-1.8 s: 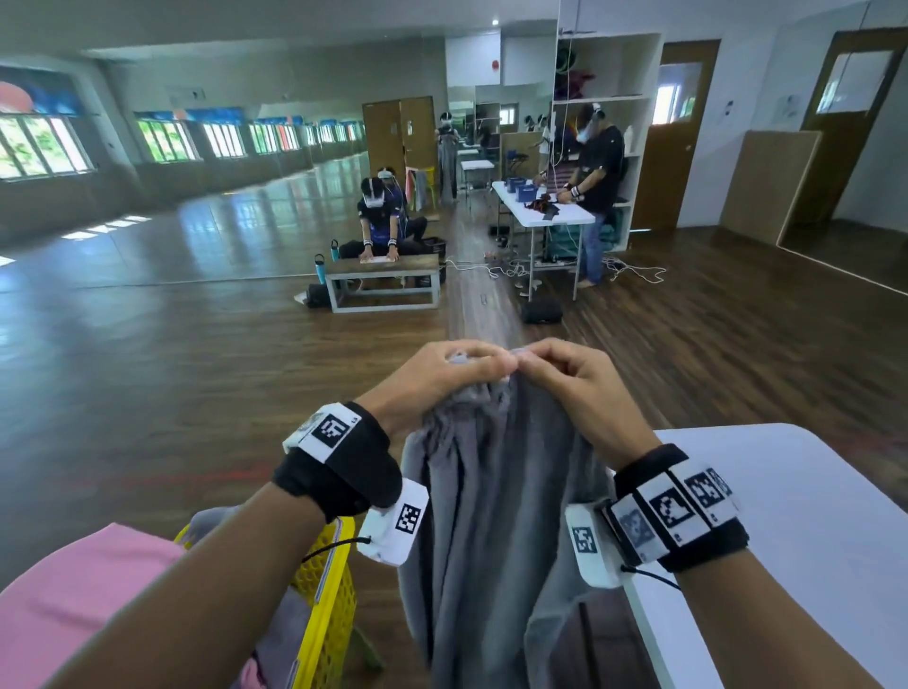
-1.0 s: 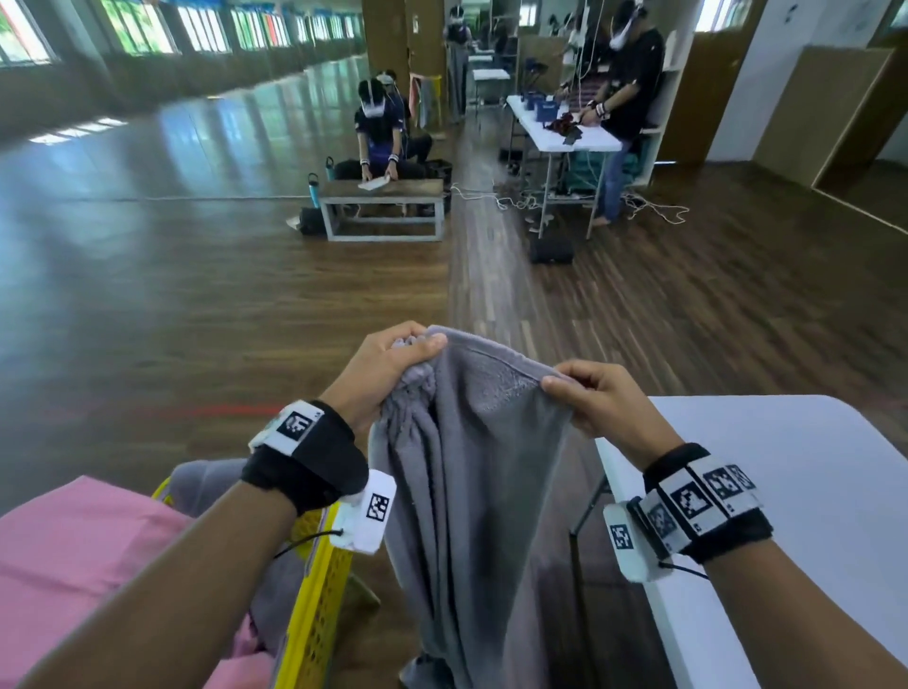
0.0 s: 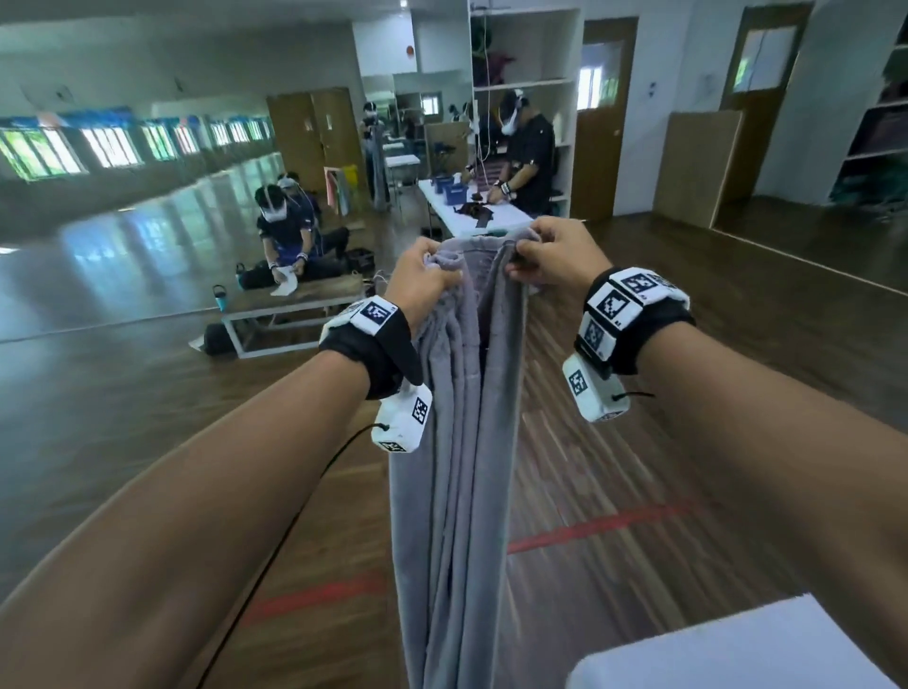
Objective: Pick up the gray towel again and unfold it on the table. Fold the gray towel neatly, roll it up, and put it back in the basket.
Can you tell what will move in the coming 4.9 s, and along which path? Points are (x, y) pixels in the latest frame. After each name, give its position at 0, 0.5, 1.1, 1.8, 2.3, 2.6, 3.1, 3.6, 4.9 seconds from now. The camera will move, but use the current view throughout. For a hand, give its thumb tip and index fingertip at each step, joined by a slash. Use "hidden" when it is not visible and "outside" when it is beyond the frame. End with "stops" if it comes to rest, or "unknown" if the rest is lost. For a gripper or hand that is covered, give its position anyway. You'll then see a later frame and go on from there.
gray towel: (457, 462) (556, 392) outside outside outside outside hidden hidden hidden
left hand: (456, 281)/(451, 262) (542, 287)/(542, 273) outside outside unknown
right hand: (520, 249)/(516, 250) (672, 248)/(660, 248) outside outside unknown

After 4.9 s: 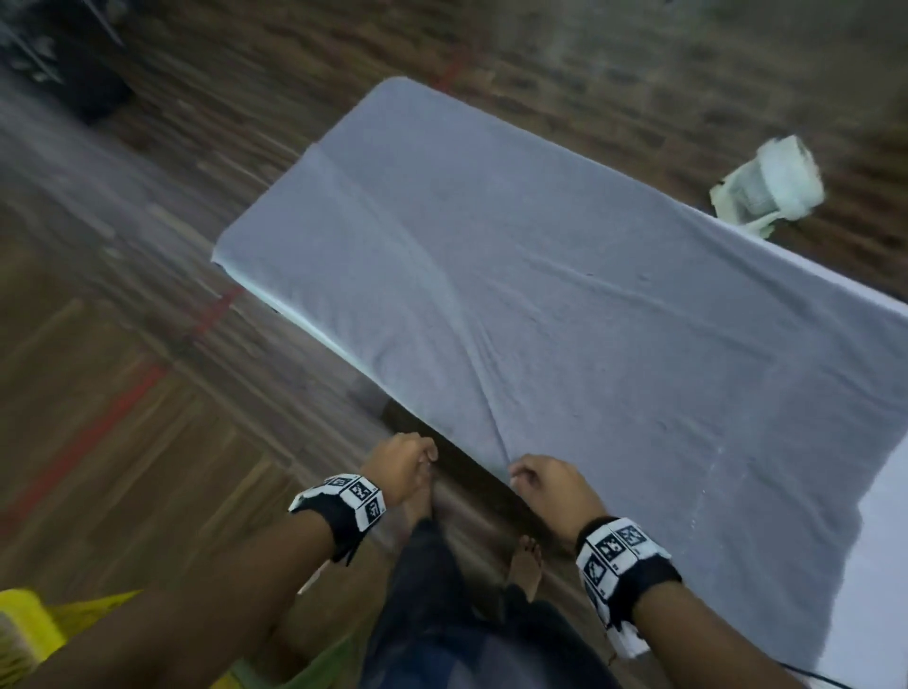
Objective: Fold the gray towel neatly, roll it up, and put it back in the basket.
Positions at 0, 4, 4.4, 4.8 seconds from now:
gray towel: (567, 334) (725, 339) (726, 342) (744, 339)
left hand: (420, 459)/(431, 454) outside/(893, 661) (840, 638)/(835, 622) (876, 602)/(869, 597)
right hand: (515, 479)/(507, 482) outside outside outside

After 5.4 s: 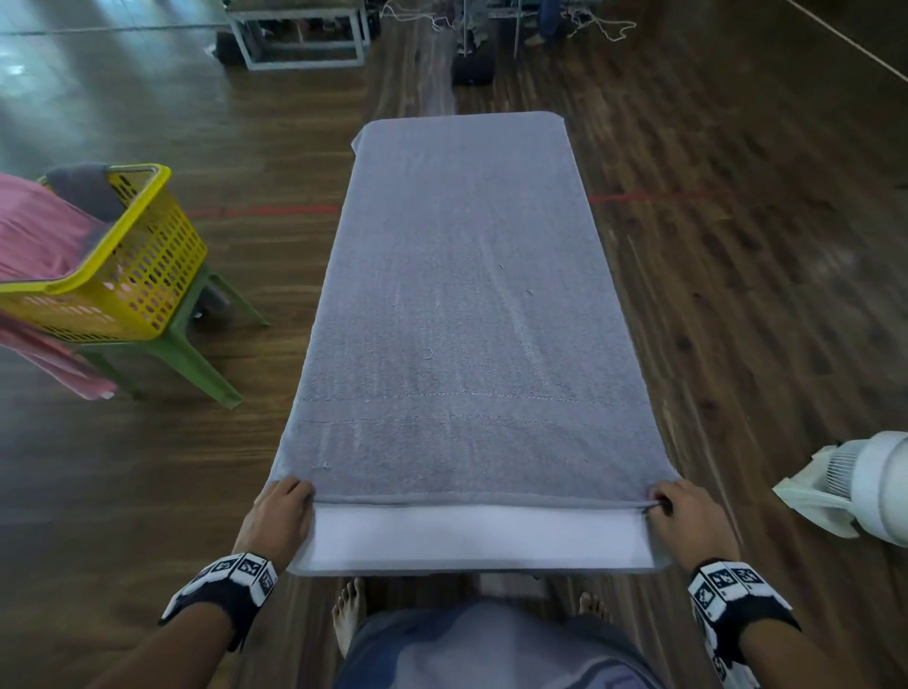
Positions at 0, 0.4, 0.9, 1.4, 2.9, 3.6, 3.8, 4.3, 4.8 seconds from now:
gray towel: (471, 305) (470, 308) (473, 314) (470, 324) stops
left hand: (305, 514)/(309, 509) (301, 523)/(319, 503) (289, 513)/(300, 505) (278, 551)/(291, 538) (287, 544)/(295, 526) (292, 518)/(295, 497) (296, 514)/(297, 503) (309, 530)/(310, 520) (308, 521)/(308, 534)
right hand: (662, 519)/(655, 509) (661, 525)/(650, 513) (666, 524)/(655, 517) (671, 545)/(659, 545) (663, 537)/(650, 515) (670, 532)/(661, 521) (652, 550)/(651, 532) (652, 529)/(642, 509) (651, 523)/(644, 524)

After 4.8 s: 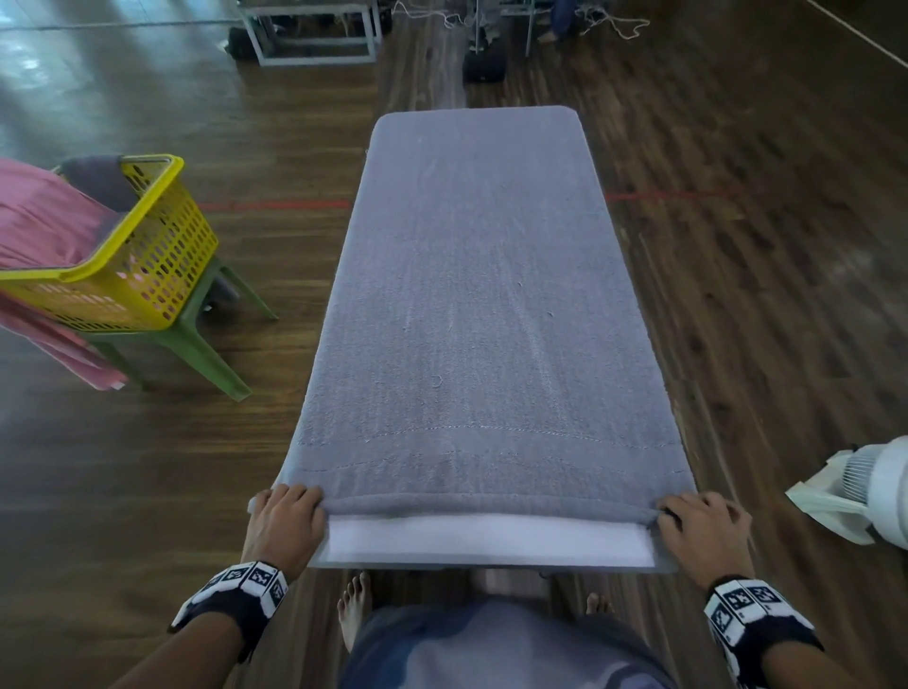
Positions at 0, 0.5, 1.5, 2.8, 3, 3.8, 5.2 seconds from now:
gray towel: (482, 313) (486, 317) (484, 308) (480, 280) (482, 271) (482, 285) (485, 311)
left hand: (319, 511)/(318, 524) (318, 535)/(326, 515) (328, 501)/(331, 502) (335, 465)/(338, 461) (333, 445)/(336, 428) (324, 487)/(333, 473) (324, 524)/(329, 511)
right hand: (669, 521)/(662, 523) (663, 544)/(655, 518) (664, 504)/(657, 509) (634, 458)/(630, 462) (640, 441)/(637, 430) (641, 486)/(633, 463) (643, 500)/(636, 490)

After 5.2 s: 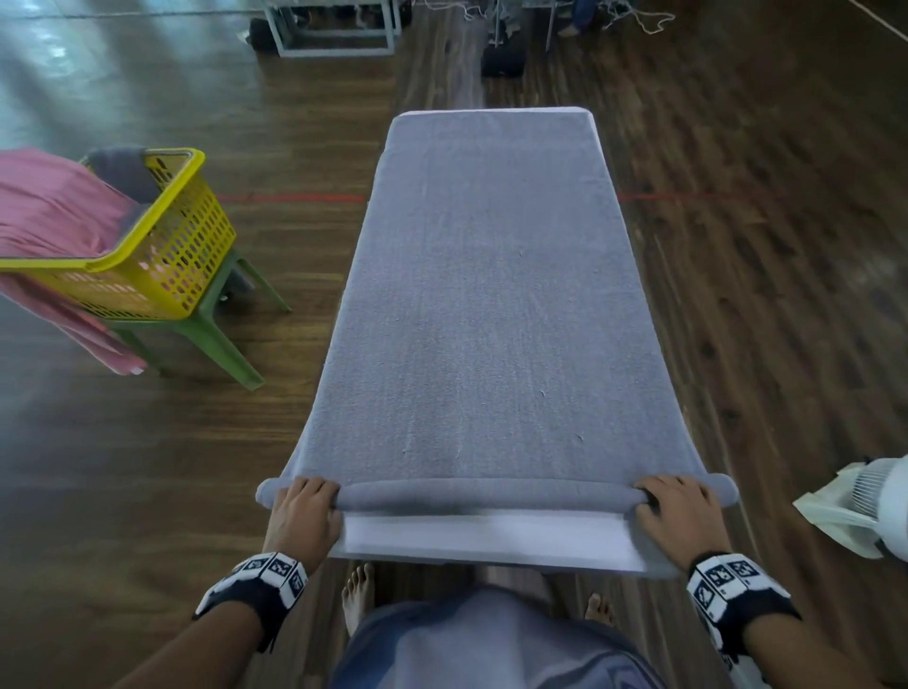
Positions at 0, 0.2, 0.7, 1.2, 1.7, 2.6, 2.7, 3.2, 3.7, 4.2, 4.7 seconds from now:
gray towel: (494, 315) (495, 311) (493, 313) (493, 321) (493, 319) (490, 299) (489, 295) (492, 282) (506, 301) (493, 345) (496, 338)
left hand: (333, 516)/(337, 504) (333, 501)/(339, 475) (338, 522)/(344, 496) (340, 525)/(344, 502) (341, 496)/(346, 480) (343, 453)/(345, 437) (350, 453)/(347, 435) (356, 448)/(354, 420) (411, 471)/(426, 446) (350, 497)/(357, 490) (348, 480)/(354, 469)
right hand: (644, 507)/(637, 496) (633, 488)/(629, 469) (635, 506)/(629, 482) (639, 512)/(630, 490) (633, 482)/(624, 466) (621, 433)/(612, 422) (609, 439)/(609, 420) (587, 424)/(590, 401) (674, 453)/(663, 432) (632, 506)/(625, 508) (621, 488)/(618, 479)

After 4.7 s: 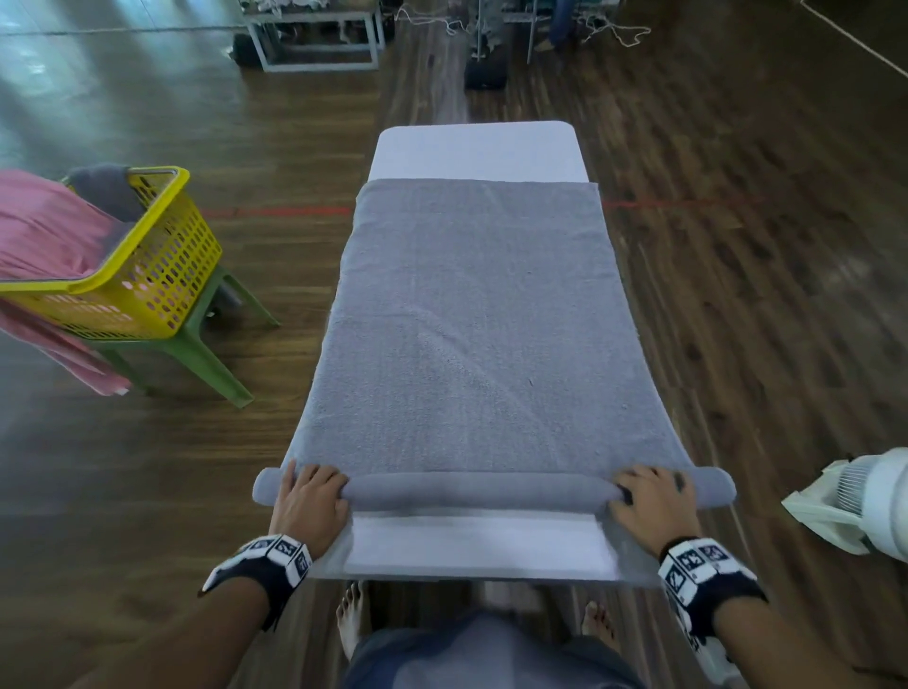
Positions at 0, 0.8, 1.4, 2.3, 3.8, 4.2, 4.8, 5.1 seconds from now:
gray towel: (485, 352) (485, 342) (482, 314) (484, 336) (485, 411) (486, 417) (487, 404) (486, 404)
left hand: (341, 500)/(346, 488) (354, 479)/(357, 470) (365, 424)/(356, 404) (360, 472)/(358, 431) (343, 576)/(348, 534) (342, 565)/(346, 548) (349, 539)/(355, 511) (358, 548)/(355, 503)
right hand: (612, 498)/(609, 489) (615, 475)/(607, 456) (604, 414)/(605, 396) (610, 469)/(608, 427) (629, 586)/(630, 543) (635, 571)/(636, 557) (623, 544)/(617, 515) (612, 537)/(609, 501)

